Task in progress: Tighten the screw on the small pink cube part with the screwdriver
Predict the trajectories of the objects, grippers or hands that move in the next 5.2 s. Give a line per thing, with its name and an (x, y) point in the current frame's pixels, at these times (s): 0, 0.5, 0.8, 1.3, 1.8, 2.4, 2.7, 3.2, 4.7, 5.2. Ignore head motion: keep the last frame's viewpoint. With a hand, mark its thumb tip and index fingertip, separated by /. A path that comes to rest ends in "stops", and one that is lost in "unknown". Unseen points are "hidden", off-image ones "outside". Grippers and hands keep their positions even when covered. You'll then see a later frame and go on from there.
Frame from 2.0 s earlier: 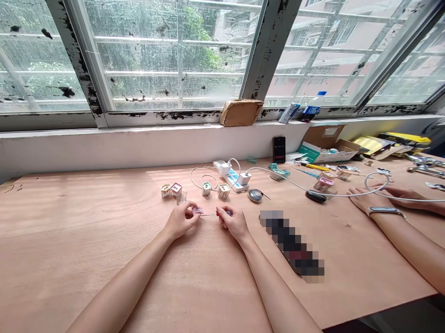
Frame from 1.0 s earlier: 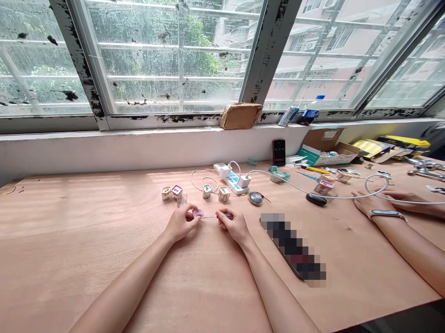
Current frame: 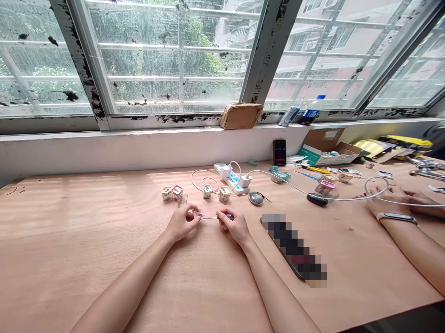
screwdriver with red and clear handle: (218, 217) (218, 217) (218, 218) (218, 218) (221, 216) (221, 215) (225, 216) (226, 210) stops
right hand: (217, 211)/(219, 218) (217, 212)/(218, 217) (217, 212)/(219, 218) (217, 212)/(219, 218) (220, 209)/(221, 214) (221, 208)/(222, 214) (226, 206)/(225, 211) (229, 203)/(228, 210) (227, 203)/(226, 207) (225, 204)/(225, 207)

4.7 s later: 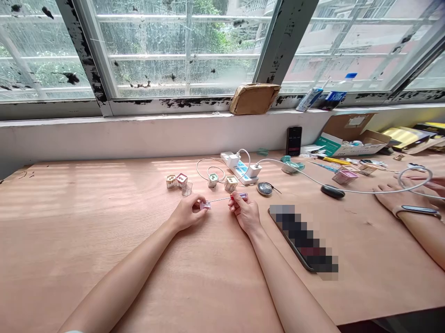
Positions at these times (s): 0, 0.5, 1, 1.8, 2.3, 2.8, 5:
screwdriver with red and clear handle: (230, 198) (229, 198) (229, 198) (229, 199) (229, 198) (237, 195) (241, 192)
right hand: (233, 192)/(232, 196) (232, 192)/(231, 196) (231, 192)/(230, 197) (231, 193)/(230, 196) (231, 193)/(230, 196) (240, 189)/(239, 194) (245, 185)/(240, 189)

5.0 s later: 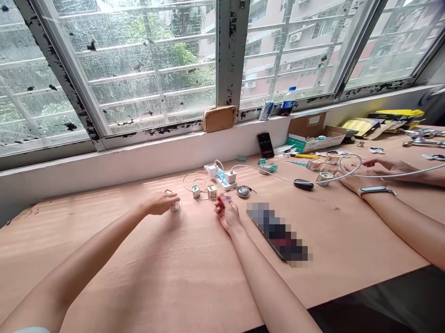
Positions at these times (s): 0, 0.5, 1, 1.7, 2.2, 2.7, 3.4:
small pink cube part: hidden (178, 207) (180, 207) (186, 208) (184, 209) (187, 209) (186, 204)

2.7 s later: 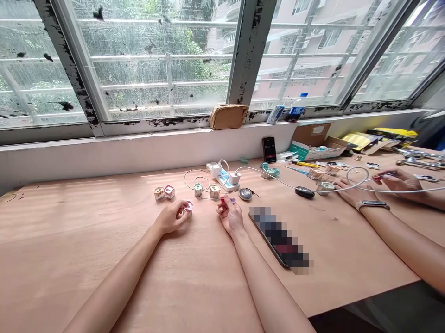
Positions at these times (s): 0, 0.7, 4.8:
screwdriver with red and clear handle: (223, 199) (222, 199) (200, 211)
small pink cube part: (188, 207) (186, 201) (186, 189)
left hand: (187, 213)/(190, 207) (186, 203)/(185, 202) unknown
right hand: (224, 195)/(223, 198) (224, 194)/(222, 197) (200, 212)/(197, 210)

